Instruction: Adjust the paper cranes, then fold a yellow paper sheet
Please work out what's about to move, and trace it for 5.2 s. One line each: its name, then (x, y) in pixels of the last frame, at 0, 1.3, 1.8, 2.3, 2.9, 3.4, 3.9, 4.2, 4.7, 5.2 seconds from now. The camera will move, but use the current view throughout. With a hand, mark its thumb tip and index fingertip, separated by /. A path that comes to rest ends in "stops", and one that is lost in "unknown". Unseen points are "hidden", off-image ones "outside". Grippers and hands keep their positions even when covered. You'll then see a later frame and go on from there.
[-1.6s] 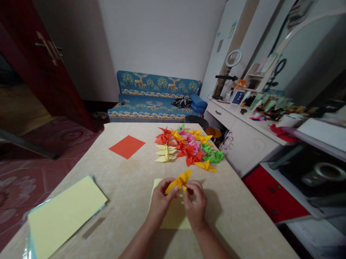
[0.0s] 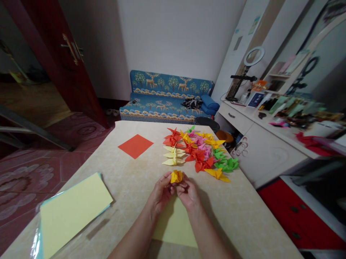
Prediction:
golden yellow paper crane: (177, 177) (173, 170) stops
golden yellow paper crane: (217, 174) (217, 174) (217, 174) (217, 174) (217, 174) (221, 176) (191, 190) (178, 196) (172, 194) (172, 195)
pale yellow square paper sheet: (176, 215) (176, 215) (176, 215) (176, 215) (176, 215) (178, 215) (173, 231) stops
left hand: (172, 176)/(171, 173) (164, 169)/(166, 167) (164, 169)/(167, 166) (163, 169)/(165, 167) (154, 174)/(158, 169) (175, 202)/(180, 201) (180, 200)/(177, 188) (177, 198)/(178, 199) (172, 193)/(173, 191) (173, 195)/(174, 195)
right hand: (181, 176)/(183, 175) (182, 167)/(183, 167) (182, 168)/(182, 166) (183, 169)/(182, 166) (217, 181)/(215, 177) (222, 180)/(223, 177) (198, 191)/(195, 186) (183, 195)/(185, 189) (184, 192)/(183, 192) (183, 194)/(181, 196)

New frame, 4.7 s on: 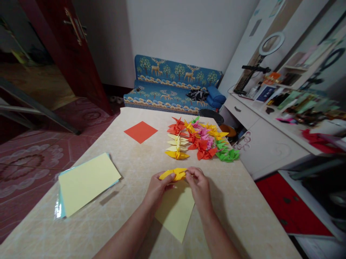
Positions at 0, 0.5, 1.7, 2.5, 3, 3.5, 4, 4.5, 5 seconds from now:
golden yellow paper crane: (176, 174) (176, 175) (178, 180) (178, 181) (179, 168) (177, 160) stops
left hand: (175, 174)/(177, 173) (177, 175)/(177, 176) (178, 181)/(176, 176) (174, 178)/(174, 177) (174, 178)/(173, 170) (173, 160)/(173, 159) (168, 160)/(171, 159) stops
right hand: (187, 173)/(186, 174) (186, 175)/(184, 177) (185, 180)/(188, 182) (183, 182)/(185, 181) (183, 180)/(187, 173) (185, 163)/(185, 161) (186, 165)/(182, 162) (187, 165)/(182, 163) (188, 165)/(185, 163)

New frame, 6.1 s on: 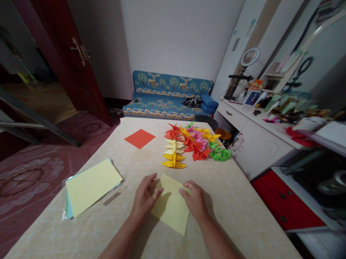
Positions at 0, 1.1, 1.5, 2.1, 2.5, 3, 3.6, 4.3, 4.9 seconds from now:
pale yellow square paper sheet: (171, 201) (170, 199) (166, 189) (172, 181) (167, 184) stops
left hand: (161, 188)/(159, 177) (163, 192)/(164, 194) (160, 187)/(159, 188) (162, 190)/(161, 177) (164, 194)/(166, 192) (160, 189)/(161, 188) (158, 186)/(153, 193) (156, 184)/(152, 188) (153, 182)/(152, 186)
right hand: (182, 190)/(183, 190) (181, 191)/(180, 186) (187, 186)/(189, 173) (187, 190)/(181, 187) (181, 192)/(177, 190) (182, 188)/(179, 189) (182, 188)/(181, 189) (180, 185)/(185, 189) (182, 180)/(183, 181)

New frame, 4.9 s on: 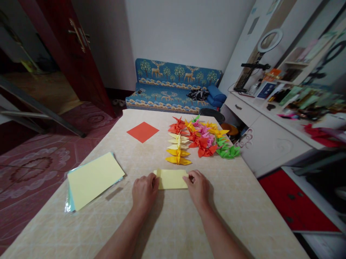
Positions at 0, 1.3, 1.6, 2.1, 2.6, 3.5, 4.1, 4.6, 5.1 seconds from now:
right hand: (187, 177)/(187, 178) (185, 175)/(185, 168) (185, 175)/(186, 172) (185, 176)/(188, 177) stops

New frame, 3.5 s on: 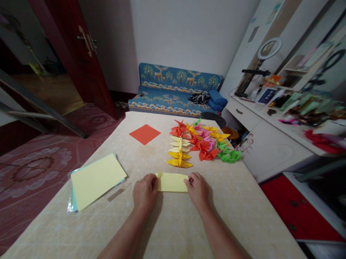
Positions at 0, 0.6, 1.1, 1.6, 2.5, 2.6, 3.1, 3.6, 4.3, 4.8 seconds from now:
left hand: (156, 181)/(157, 180) (155, 181)/(157, 180) (156, 181)/(157, 180) (157, 179)/(157, 179) (158, 176)/(159, 178) (159, 176)/(161, 177) (163, 179)/(164, 179) (162, 179)/(165, 181) (162, 179)/(164, 177) (160, 187)/(166, 184)
right hand: (188, 180)/(189, 182) (188, 180)/(189, 182) (188, 180)/(189, 182) (189, 179)/(190, 181) (185, 182)/(187, 185) (186, 182)/(188, 185) (190, 179)/(191, 183) (190, 180)/(192, 186) (189, 182)/(189, 181) (188, 190)/(182, 189)

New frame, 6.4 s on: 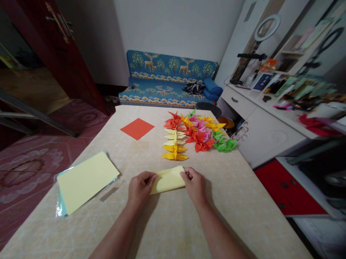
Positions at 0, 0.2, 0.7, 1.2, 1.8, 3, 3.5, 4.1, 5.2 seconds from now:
pale yellow square paper sheet: (168, 180) (169, 180) (171, 179) (172, 179) (173, 180) (171, 181) (169, 187) (174, 186) (174, 187)
left hand: (156, 177)/(157, 177) (156, 176)/(158, 178) (153, 174)/(155, 175) (154, 175)/(154, 175) (154, 175)/(154, 175) (152, 174)/(150, 168) (151, 180)/(156, 179) (167, 184)/(168, 180) (168, 189)/(170, 180)
right hand: (183, 173)/(182, 174) (184, 171)/(185, 176) (187, 171)/(188, 173) (189, 170)/(190, 172) (190, 170)/(191, 173) (188, 171)/(192, 172) (186, 180)/(181, 179) (185, 179)/(180, 178) (183, 189)/(179, 176)

